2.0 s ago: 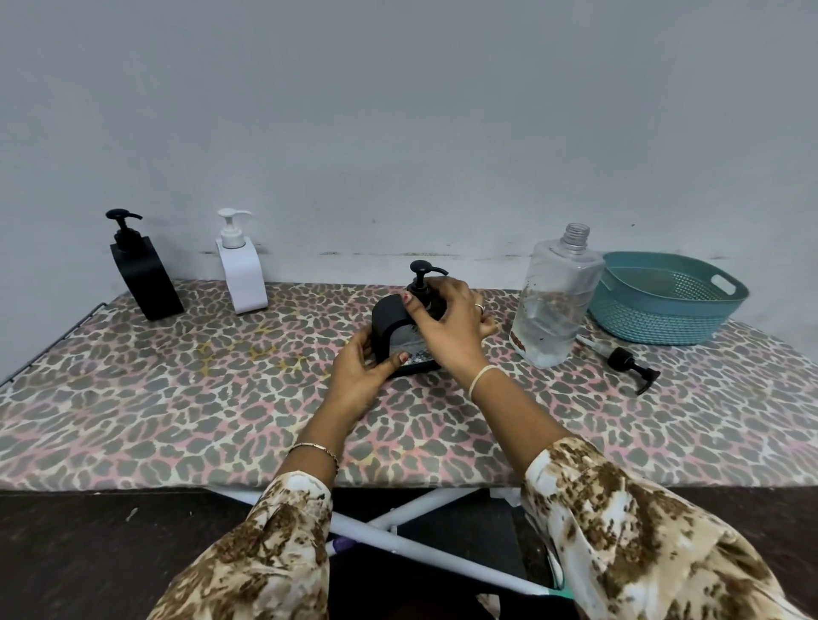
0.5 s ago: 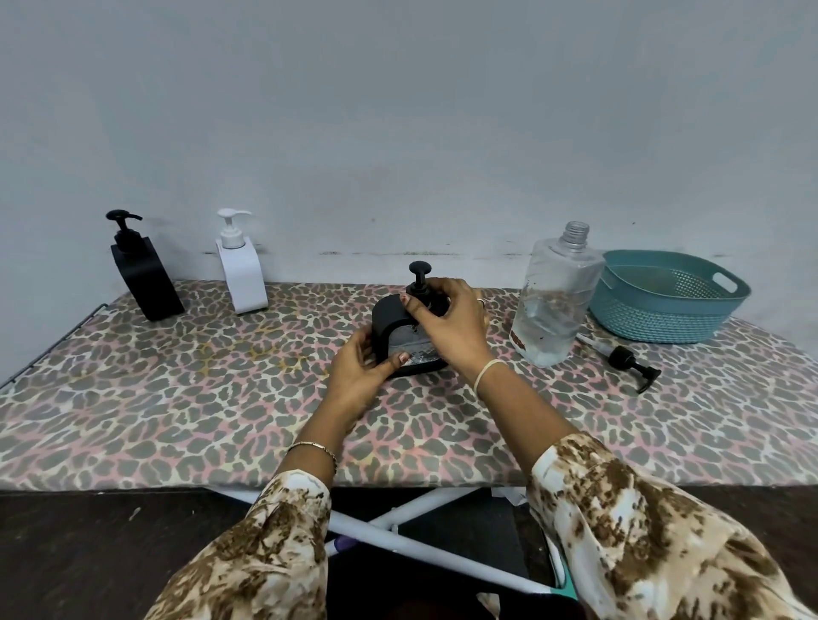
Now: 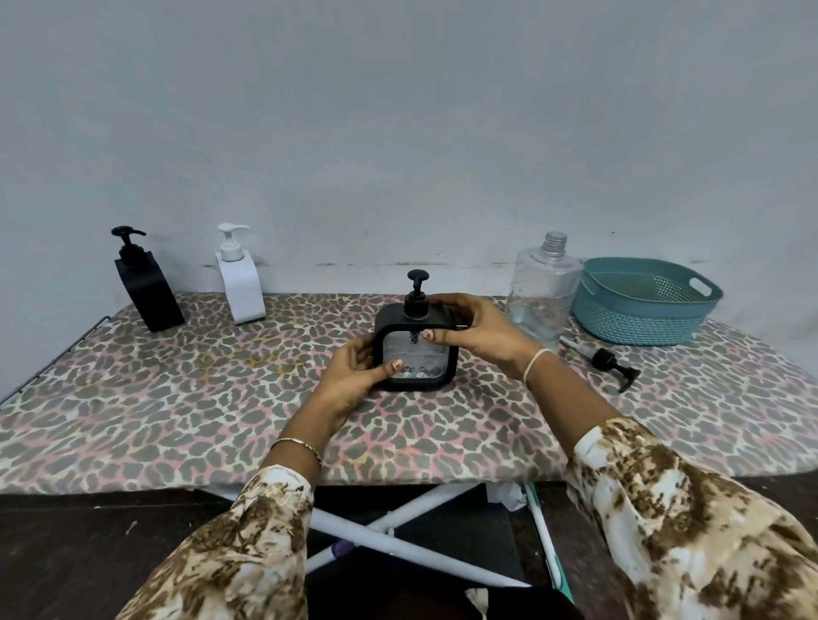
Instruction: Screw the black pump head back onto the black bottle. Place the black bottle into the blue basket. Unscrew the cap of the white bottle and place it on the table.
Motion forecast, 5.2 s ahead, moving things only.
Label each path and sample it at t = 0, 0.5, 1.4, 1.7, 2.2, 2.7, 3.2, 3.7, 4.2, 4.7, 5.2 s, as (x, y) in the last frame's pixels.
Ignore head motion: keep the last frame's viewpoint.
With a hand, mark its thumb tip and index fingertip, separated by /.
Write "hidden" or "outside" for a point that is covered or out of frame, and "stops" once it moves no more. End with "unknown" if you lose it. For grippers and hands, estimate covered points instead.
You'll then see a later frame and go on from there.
black-framed pump bottle: (415, 346) (510, 349) (691, 253) (691, 247) (660, 285) (665, 289) (672, 285) stops
left hand: (401, 371)/(380, 343) (492, 369)/(476, 340) (645, 332)/(619, 291) (641, 307)/(610, 266) (648, 316)/(602, 268) (642, 317)/(601, 269) (637, 324)/(612, 283) (506, 355)/(497, 318) (302, 322)/(262, 304) (270, 290)/(214, 274) (269, 289)/(247, 285)
right hand: (427, 339)/(428, 304) (532, 341)/(530, 301) (699, 227)/(727, 215) (703, 221)/(726, 215) (666, 272)/(693, 268) (668, 270)/(697, 275) (656, 287)/(669, 280) (517, 333)/(519, 330) (389, 349)/(393, 328) (339, 327)/(345, 316) (342, 326)/(345, 319)

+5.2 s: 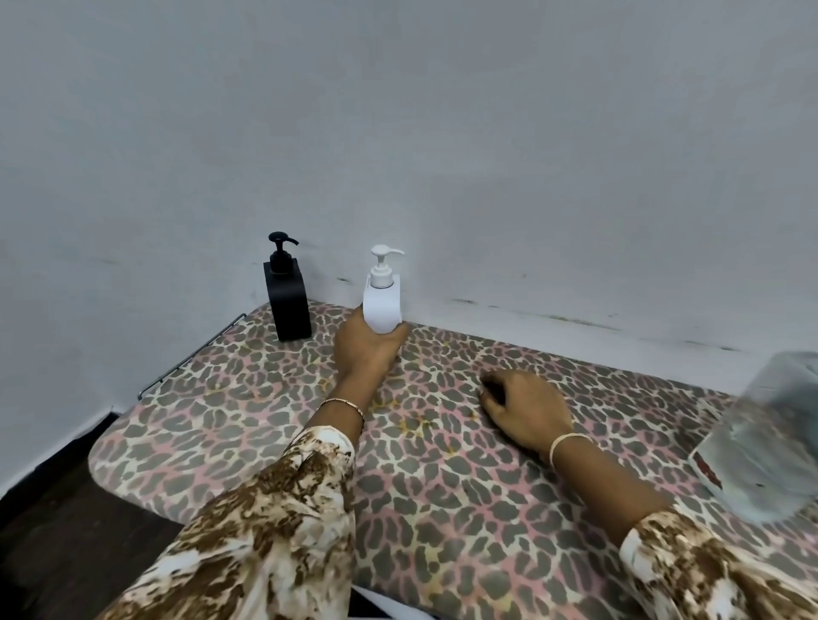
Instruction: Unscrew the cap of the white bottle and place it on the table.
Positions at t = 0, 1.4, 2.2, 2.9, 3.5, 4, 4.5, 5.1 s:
white square bottle: (382, 306) (557, 428) (555, 427) (556, 427) (561, 429) (560, 430) (570, 428) (568, 424)
white pump head: (381, 266) (636, 394) (633, 392) (644, 403) (660, 408) (662, 408) outside outside
left hand: (407, 325)/(383, 313) (596, 473)/(552, 405) (585, 470)/(546, 413) (595, 475)/(546, 413) (596, 474)/(547, 411) (592, 475)/(544, 413) (590, 466)/(541, 414) (599, 467)/(544, 413)
right hand: (481, 386)/(481, 374) (585, 388)/(602, 394) (588, 401)/(619, 361) (587, 405)/(603, 379) (593, 405)/(611, 368) (587, 399)/(617, 387) (744, 356)/(764, 339) (711, 521)/(750, 510)

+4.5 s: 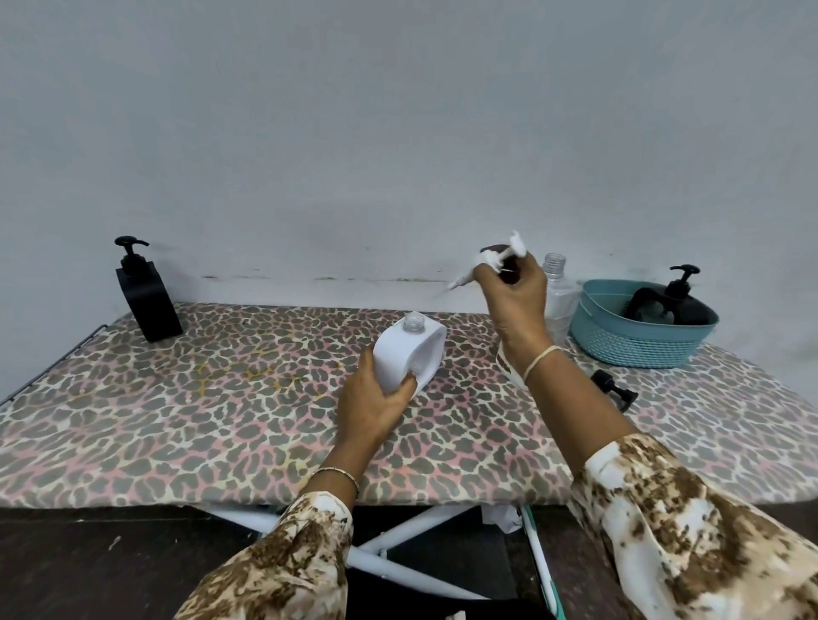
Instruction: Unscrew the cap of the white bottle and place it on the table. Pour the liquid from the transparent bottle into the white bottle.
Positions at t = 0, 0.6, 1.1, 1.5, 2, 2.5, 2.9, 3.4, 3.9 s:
white pump head: (492, 260) (529, 385) (521, 378) stops
large transparent bottle: (556, 303) (556, 303) (556, 303) (548, 316) (542, 315) (505, 312) (498, 328) (504, 323) (505, 323)
right hand: (474, 270)/(483, 257) (496, 390)/(514, 376) (507, 365)/(540, 355) (505, 336)/(569, 310) (503, 323)/(538, 301) (495, 329)/(516, 282) (501, 353)/(492, 291) (513, 345)/(490, 287) (514, 343)/(490, 287)

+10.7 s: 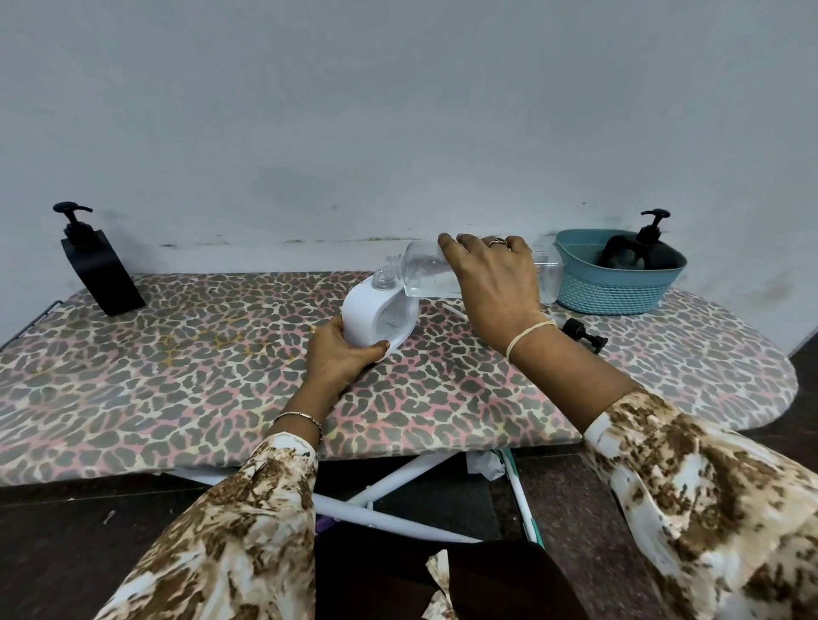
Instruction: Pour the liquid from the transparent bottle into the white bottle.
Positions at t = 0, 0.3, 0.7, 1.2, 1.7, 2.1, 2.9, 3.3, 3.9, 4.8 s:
large transparent bottle: (474, 270) (473, 270) (473, 269) (474, 268) (474, 268) (472, 267) (470, 267) (470, 270) (450, 258) (455, 278)
right hand: (479, 277)/(452, 227) (479, 276)/(452, 228) (479, 273)/(453, 227) (480, 273)/(453, 227) (478, 273)/(451, 227) (481, 277)/(452, 229) (478, 273)/(449, 226) (480, 278)/(450, 231) (444, 281)/(460, 239) (433, 317)/(476, 275)

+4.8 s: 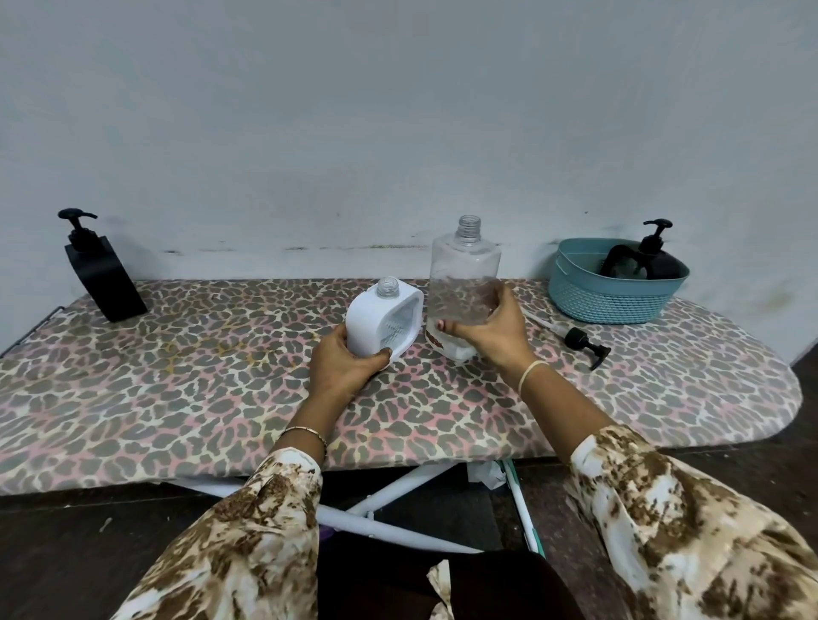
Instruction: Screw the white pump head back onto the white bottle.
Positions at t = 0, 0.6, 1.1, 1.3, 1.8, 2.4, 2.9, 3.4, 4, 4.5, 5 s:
white pump head: hidden (499, 342) (544, 313) (574, 270) (449, 214) (399, 246) (390, 281) stops
left hand: (393, 356)/(361, 328) (394, 353)/(360, 330) (392, 351)/(355, 323) (386, 351)/(356, 321) (379, 367)/(355, 327) stops
right hand: (437, 326)/(479, 284) (495, 352)/(522, 328) (540, 310)/(560, 306) (573, 255)/(588, 252) (453, 190)/(454, 196) (394, 231)/(398, 235) (379, 294)/(399, 281) (398, 288)/(399, 277) (380, 291)/(397, 276) (382, 291)/(404, 288) (383, 291)/(397, 277)

